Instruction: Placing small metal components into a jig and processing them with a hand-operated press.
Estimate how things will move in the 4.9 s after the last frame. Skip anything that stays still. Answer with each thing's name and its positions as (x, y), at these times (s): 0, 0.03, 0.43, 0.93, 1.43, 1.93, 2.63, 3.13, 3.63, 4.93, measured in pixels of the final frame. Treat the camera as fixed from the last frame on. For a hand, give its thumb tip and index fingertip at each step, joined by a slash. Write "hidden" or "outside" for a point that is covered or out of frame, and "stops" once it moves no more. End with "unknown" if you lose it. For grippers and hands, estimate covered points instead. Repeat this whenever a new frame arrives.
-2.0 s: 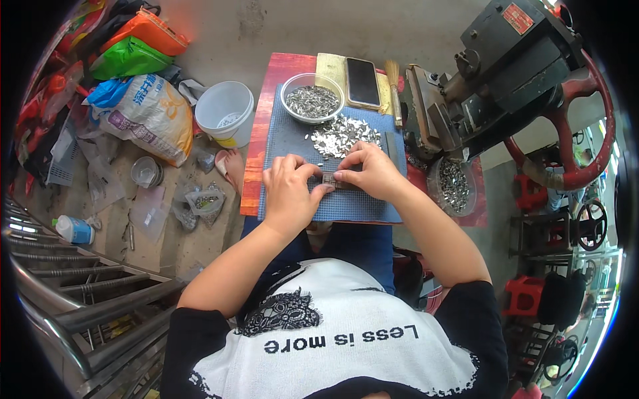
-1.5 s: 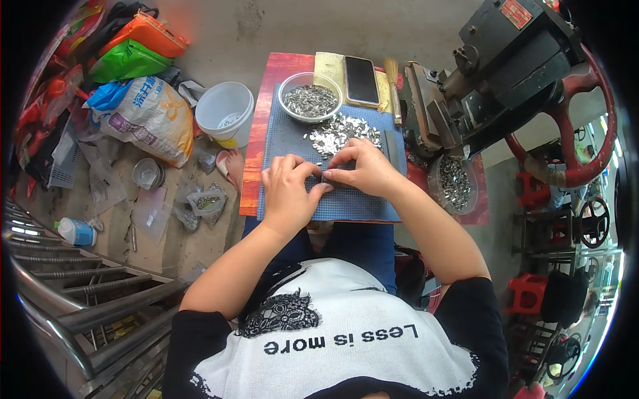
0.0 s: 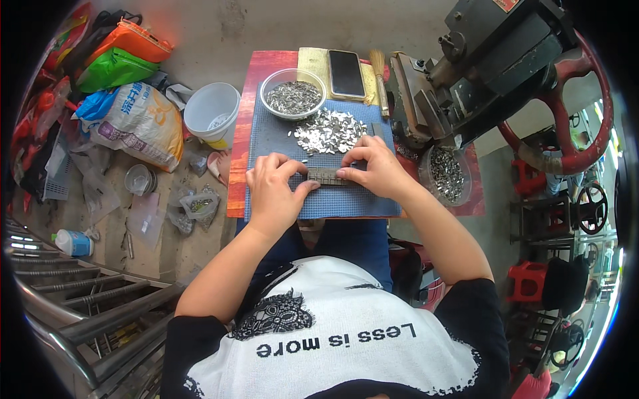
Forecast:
slotted dark metal jig bar: (326, 177) (326, 177) (333, 177) (333, 179) (330, 188) (331, 190) (335, 177) (327, 180) (331, 185) (428, 115)
flat grey metal strip: (378, 133) (378, 133) (378, 133) (378, 133) (378, 133) (378, 133) (380, 137) (326, 175) (332, 180) (430, 115)
left hand: (314, 185)/(304, 174) (314, 185)/(304, 174) (312, 185)/(302, 174) (315, 186)/(305, 178) (317, 199)/(306, 192) (318, 199)/(306, 192) (315, 182)/(305, 173) (307, 175)/(305, 171) (313, 188)/(306, 175) (435, 145)/(414, 75)
right hand: (338, 175)/(345, 168) (342, 176)/(348, 168) (360, 177)/(364, 172) (313, 105)/(317, 102) (318, 166)/(322, 158) (309, 163)/(309, 154) (379, 148)/(389, 149) (346, 185)/(345, 171) (348, 192)/(348, 178) (439, 106)/(437, 112)

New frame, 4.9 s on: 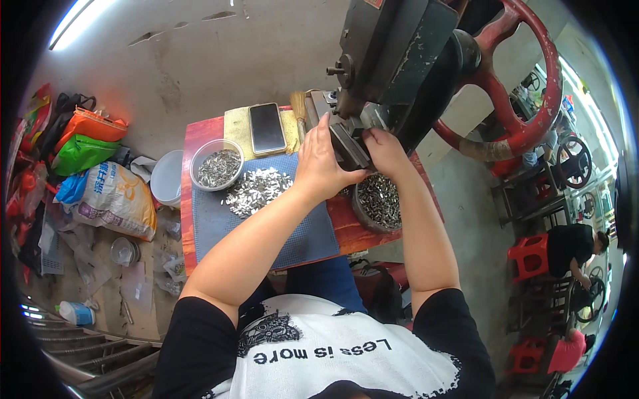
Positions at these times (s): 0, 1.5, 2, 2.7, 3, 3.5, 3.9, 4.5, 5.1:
slotted dark metal jig bar: (350, 146) (347, 145) (352, 149) (384, 173) (392, 179) (325, 198) (270, 231) stops
flat grey metal strip: (342, 149) (340, 147) (346, 150) (341, 178) (307, 194) (292, 188) stops
left hand: (363, 174)/(323, 112) (362, 173)/(313, 106) (362, 175)/(322, 106) (349, 208)/(329, 144) (315, 217)/(301, 172) (248, 186)/(246, 179) (240, 219)/(239, 214) (237, 215)/(236, 209) (247, 231)/(245, 227)
right hand: (361, 132)/(363, 137) (509, 127)/(520, 128) (434, 165)/(442, 165) (395, 183)/(398, 181) (400, 174)/(387, 174) (325, 213)/(321, 192) (277, 232)/(276, 221) (278, 211)/(279, 203) (300, 231)/(290, 220)

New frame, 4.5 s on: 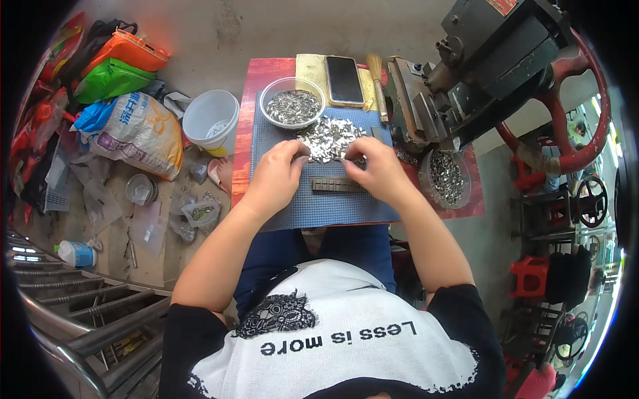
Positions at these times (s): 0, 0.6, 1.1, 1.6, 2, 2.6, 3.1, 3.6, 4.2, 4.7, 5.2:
left hand: (306, 159)/(305, 153) (312, 179)/(310, 174) (313, 185)/(314, 177) (343, 161)/(345, 156) (325, 176)/(323, 169) (316, 198)/(309, 180) (289, 144)/(286, 141) (298, 162)/(294, 157) (320, 186)/(318, 180) (327, 164)/(329, 156) (328, 182)/(325, 174)
right hand: (348, 165)/(350, 157) (369, 190)/(365, 176) (359, 170)/(360, 162) (361, 186)/(362, 179) (366, 174)/(366, 165) (314, 151)/(312, 141) (336, 158)/(334, 153) (317, 158)/(316, 151) (346, 183)/(344, 174) (348, 178)/(349, 173) (346, 169)/(345, 162)

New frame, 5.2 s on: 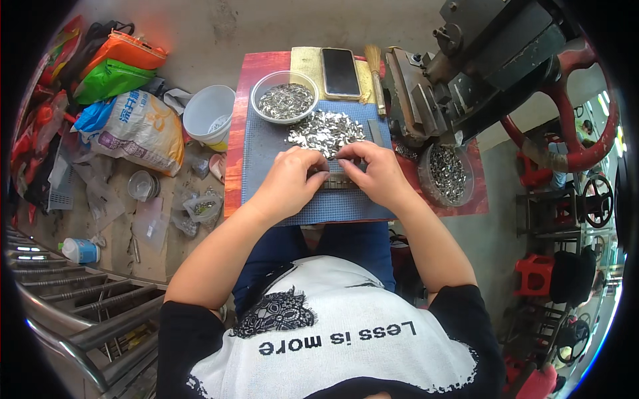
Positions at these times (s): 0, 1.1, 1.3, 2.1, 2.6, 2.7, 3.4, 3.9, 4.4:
slotted dark metal jig bar: (336, 182) (329, 181) (328, 182) (324, 184) (331, 182) stops
pinch of small silver metal components: hidden hidden hidden hidden (302, 101) (303, 98) (291, 90) (293, 85) (285, 91)
left hand: (323, 177)/(320, 169) (310, 189)/(309, 170) (271, 120)/(269, 99) (275, 111)/(269, 96) (298, 109)/(297, 100) (299, 109)/(296, 101) (292, 102)/(293, 98) (292, 94)/(293, 91) (291, 98)/(280, 94)
right hand: (342, 164)/(341, 156) (354, 172)/(359, 170) (358, 171)/(364, 171) (313, 181)/(319, 177) (328, 134)/(333, 130) (321, 112)/(324, 108) (291, 91)/(300, 95) (288, 79)/(295, 87) (289, 91)/(292, 96)

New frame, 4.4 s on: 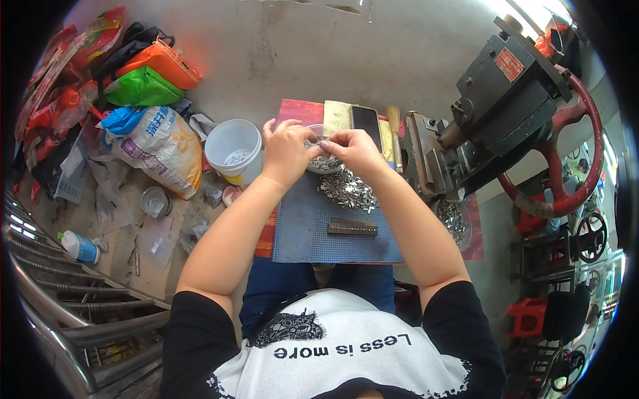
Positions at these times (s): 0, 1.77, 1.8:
slotted dark metal jig bar: (352, 227) (338, 226) (338, 226)
pinch of small silver metal components: (318, 143) (332, 220) (332, 220)
left hand: (324, 150)/(314, 144) (324, 234)/(319, 222) (322, 234)/(318, 223)
right hand: (322, 143)/(323, 147) (333, 221)/(338, 213) (334, 222)/(339, 213)

